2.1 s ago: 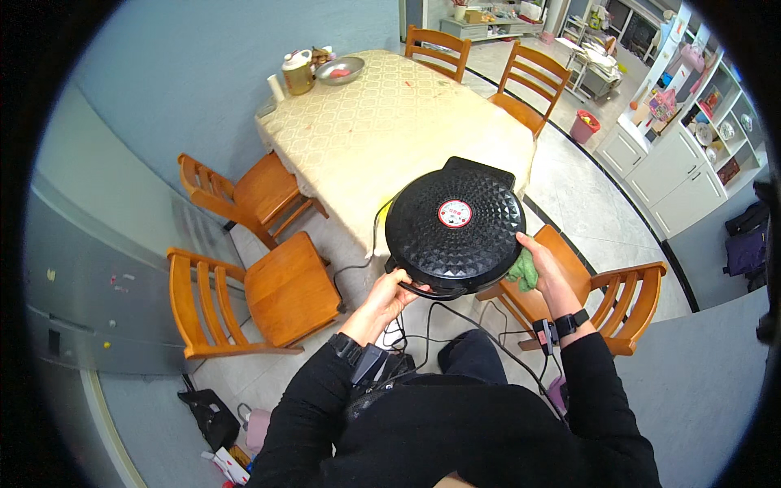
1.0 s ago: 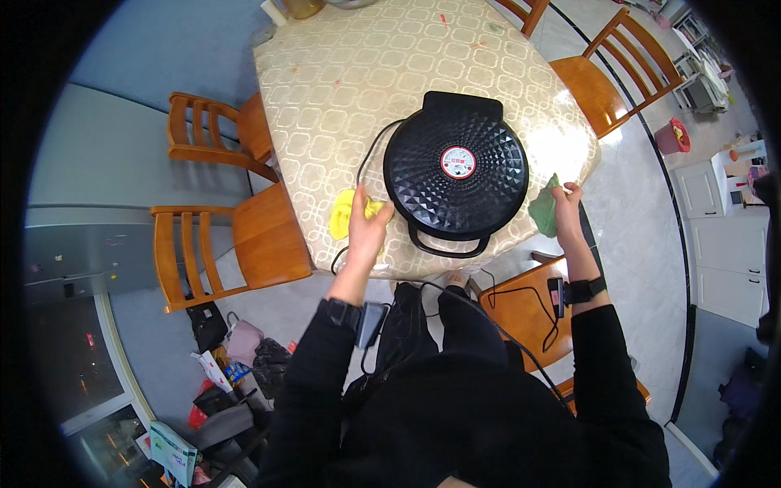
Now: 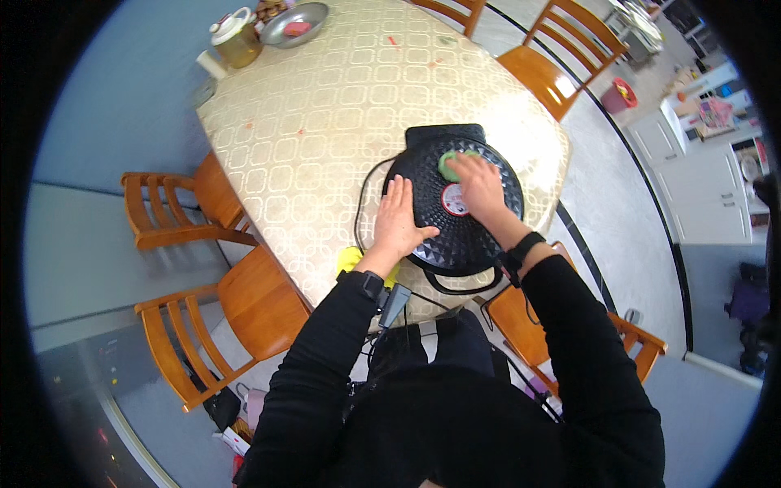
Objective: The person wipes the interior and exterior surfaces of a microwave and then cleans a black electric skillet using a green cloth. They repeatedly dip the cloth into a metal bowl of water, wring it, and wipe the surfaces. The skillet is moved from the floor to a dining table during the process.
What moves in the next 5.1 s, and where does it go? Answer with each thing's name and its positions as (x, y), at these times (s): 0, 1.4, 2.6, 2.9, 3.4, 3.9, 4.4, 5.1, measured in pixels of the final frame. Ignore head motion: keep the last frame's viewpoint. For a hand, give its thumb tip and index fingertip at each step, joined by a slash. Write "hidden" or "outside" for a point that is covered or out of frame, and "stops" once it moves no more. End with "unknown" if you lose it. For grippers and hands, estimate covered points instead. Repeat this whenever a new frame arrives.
green cloth: (451, 165) (418, 145) (412, 135) (411, 132) (464, 133) (500, 173) (501, 160) (511, 231)
left hand: (434, 231)/(405, 179) (434, 231)/(393, 181) (436, 229)/(396, 181) (438, 229)/(396, 181) (436, 231)/(394, 181) (426, 231)/(387, 180) stops
right hand: (466, 176)/(451, 162) (436, 155)/(417, 144) (428, 147)/(419, 136) (426, 144)/(415, 131) (461, 149)/(455, 134) (508, 193)/(497, 170) (510, 177)/(499, 157) (515, 243)/(516, 222)

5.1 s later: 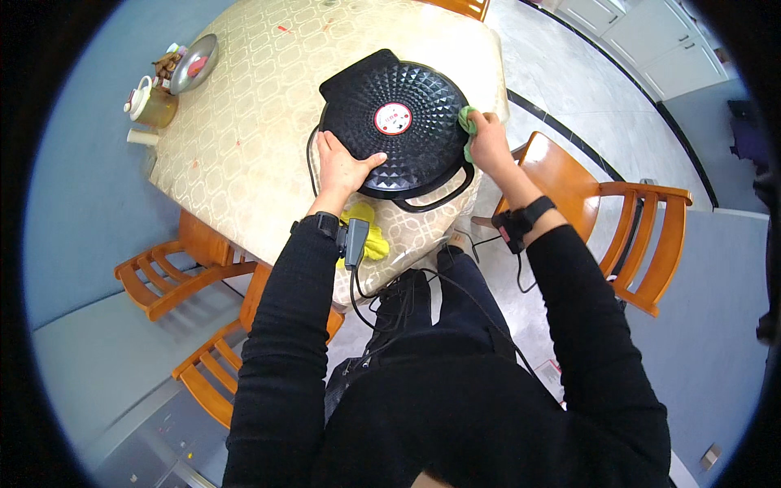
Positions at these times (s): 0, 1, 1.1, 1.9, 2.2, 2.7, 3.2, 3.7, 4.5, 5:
green cloth: (467, 126) (470, 137) (468, 137) (468, 140) (468, 141) (439, 105) (450, 120) (412, 153) (363, 88) (341, 100)
left hand: (382, 158)/(324, 132) (370, 167)/(314, 137) (370, 167)/(314, 137) (438, 160)/(409, 94) (438, 159)/(410, 93) (437, 153)/(404, 91) (420, 146)/(410, 93) (403, 175)/(397, 121) (346, 173)/(320, 142) (342, 178)/(330, 154)
right hand: (478, 136)/(468, 115) (467, 144)/(466, 139) (468, 144)/(467, 139) (467, 148)/(468, 140) (468, 155)/(469, 147) (448, 128)/(442, 115) (436, 141)/(425, 134) (421, 155)/(401, 135) (377, 98)/(361, 81) (362, 99)/(343, 100)

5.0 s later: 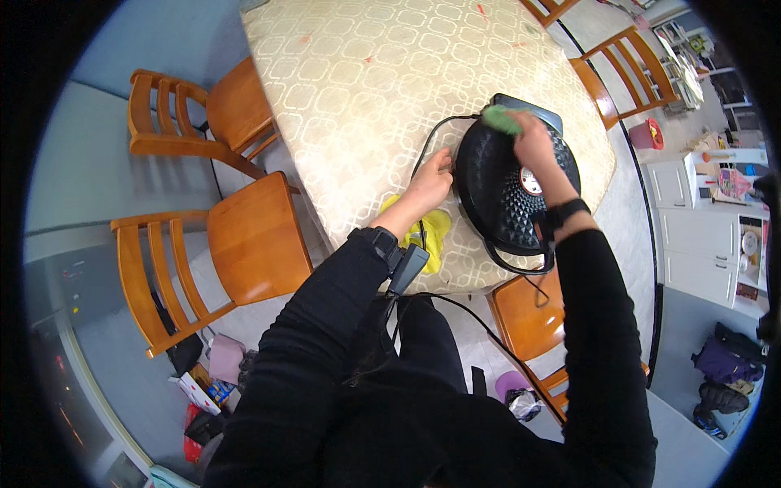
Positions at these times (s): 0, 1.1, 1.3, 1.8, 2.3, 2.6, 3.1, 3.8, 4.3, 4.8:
green cloth: (500, 120) (490, 217) (493, 229) (493, 231) (490, 230) (494, 233) (503, 199) (531, 186) (554, 146) (511, 111)
yellow cloth: (426, 232) (426, 232) (429, 239) (454, 209) (367, 151) (380, 125) (376, 119) stops
left hand: (444, 178)/(446, 148) (459, 200)/(446, 183) (426, 241)/(430, 211) (434, 177)/(443, 179) (370, 105)/(363, 106) (392, 110)/(393, 114) (486, 164)/(468, 135) (485, 169)/(474, 117) (483, 176)/(485, 117) (484, 170)/(471, 109)
right hand: (516, 135)/(502, 121) (503, 240)/(495, 216) (502, 251)/(496, 231) (499, 248)/(494, 228) (496, 248)/(494, 228) (502, 251)/(505, 230) (493, 223)/(502, 191) (535, 205)/(535, 175) (554, 166)/(554, 142) (517, 127)/(511, 110)

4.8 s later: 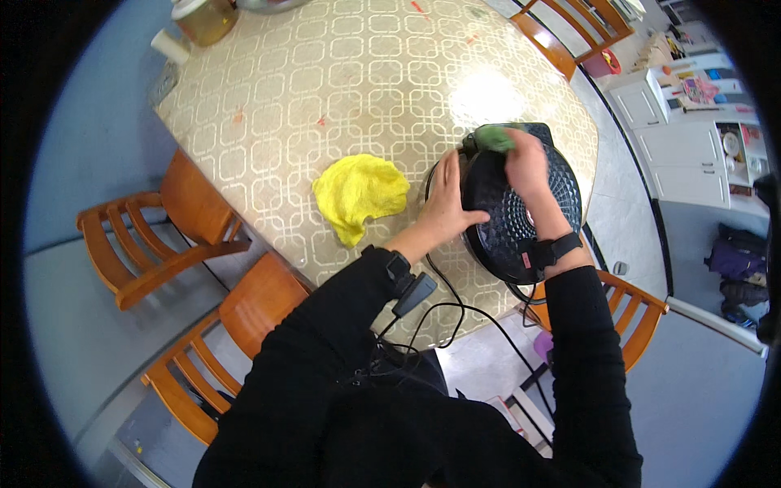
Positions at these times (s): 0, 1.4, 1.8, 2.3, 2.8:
green cloth: (497, 138) (476, 157) (472, 211) (461, 194) (465, 207)
left hand: (488, 215)/(456, 151) (470, 158)/(468, 151) (476, 214)/(459, 201) (473, 201)/(460, 201) (463, 188)/(456, 190)
right hand: (507, 155)/(497, 137) (498, 228)/(526, 195) (495, 227)/(525, 193) unknown

